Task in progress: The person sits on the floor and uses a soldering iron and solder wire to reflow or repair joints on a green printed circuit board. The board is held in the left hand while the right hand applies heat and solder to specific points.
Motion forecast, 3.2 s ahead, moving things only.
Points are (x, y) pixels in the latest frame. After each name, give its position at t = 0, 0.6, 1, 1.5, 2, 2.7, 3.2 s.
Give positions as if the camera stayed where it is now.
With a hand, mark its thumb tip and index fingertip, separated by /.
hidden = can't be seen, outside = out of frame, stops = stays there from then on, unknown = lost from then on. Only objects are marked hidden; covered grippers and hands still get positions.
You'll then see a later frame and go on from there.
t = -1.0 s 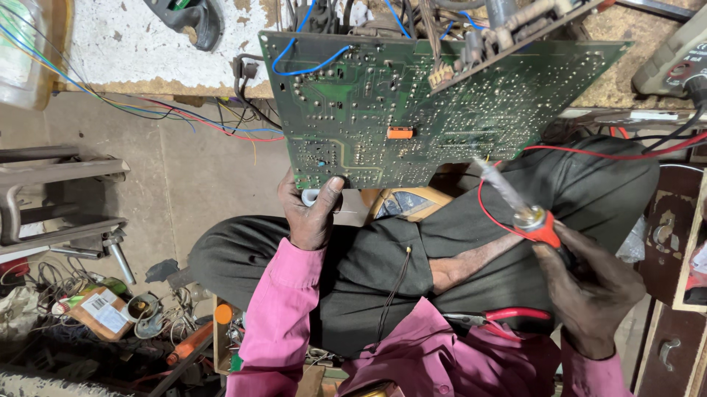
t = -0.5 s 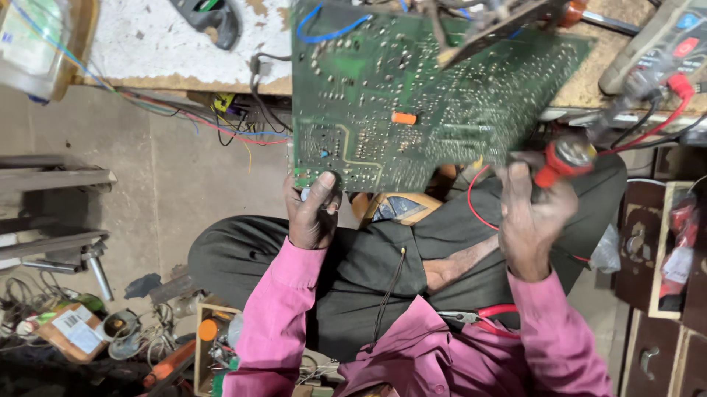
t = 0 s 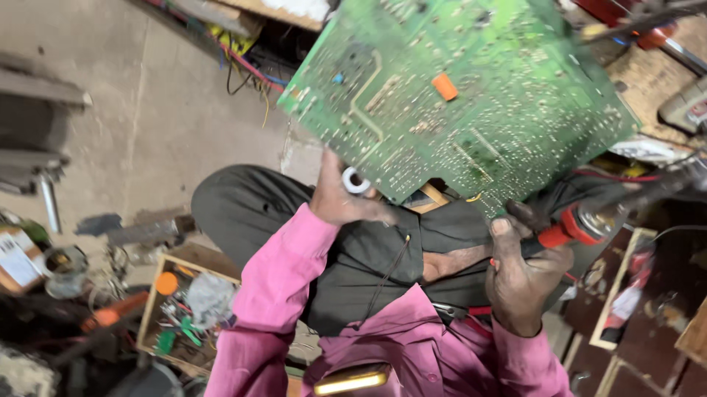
green printed circuit board: (464, 83) (465, 60) (462, 69) stops
red-handled soldering iron: (580, 224) (692, 260) (642, 229) (643, 221) (642, 219) (646, 214) (664, 195)
white solder wire spool: (356, 180) (364, 158) stops
left hand: (389, 220)/(354, 130) (417, 201)/(372, 56) (410, 199)/(372, 66) (419, 200)/(376, 70) (418, 198)/(376, 63) (418, 199)/(375, 68) (418, 199)/(375, 69)
right hand: (503, 223)/(518, 206) (696, 291)/outside (661, 264)/(687, 239) (664, 256)/(682, 219) (667, 259)/(675, 220) (668, 250)/(679, 204) outside/(704, 184)

